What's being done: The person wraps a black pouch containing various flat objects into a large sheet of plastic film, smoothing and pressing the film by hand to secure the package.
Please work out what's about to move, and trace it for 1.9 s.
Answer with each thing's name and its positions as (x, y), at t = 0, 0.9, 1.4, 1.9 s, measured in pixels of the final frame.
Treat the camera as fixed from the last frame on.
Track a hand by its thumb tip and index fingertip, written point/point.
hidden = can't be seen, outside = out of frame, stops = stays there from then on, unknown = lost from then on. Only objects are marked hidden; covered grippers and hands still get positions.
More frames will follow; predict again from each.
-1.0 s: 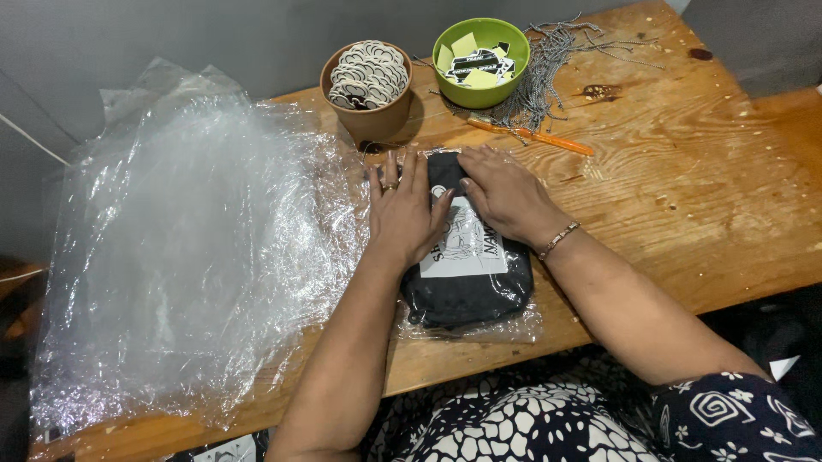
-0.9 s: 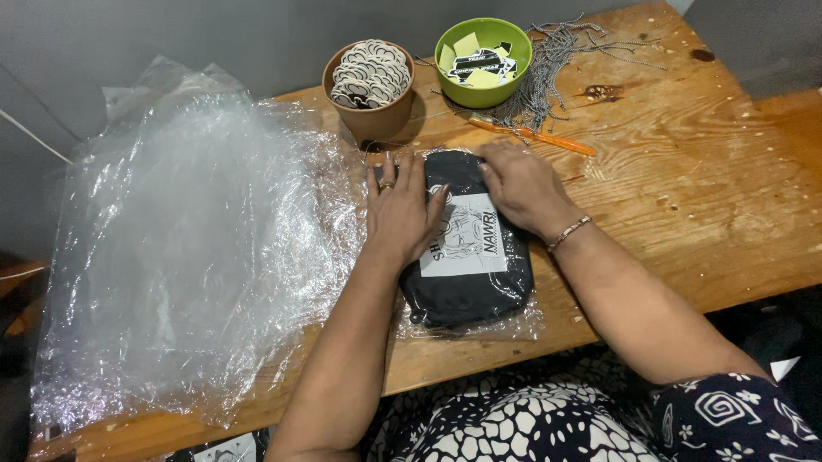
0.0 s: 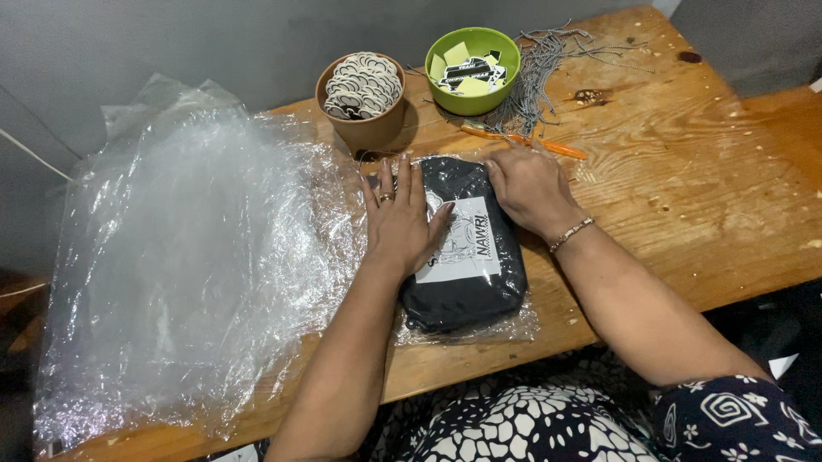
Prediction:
left hand: (451, 202)/(419, 168) (443, 197)/(414, 168) (396, 178)/(388, 156) (384, 168)/(387, 157)
right hand: (485, 166)/(484, 158) (473, 169)/(470, 161) (476, 183)/(482, 156) (477, 177)/(483, 146)

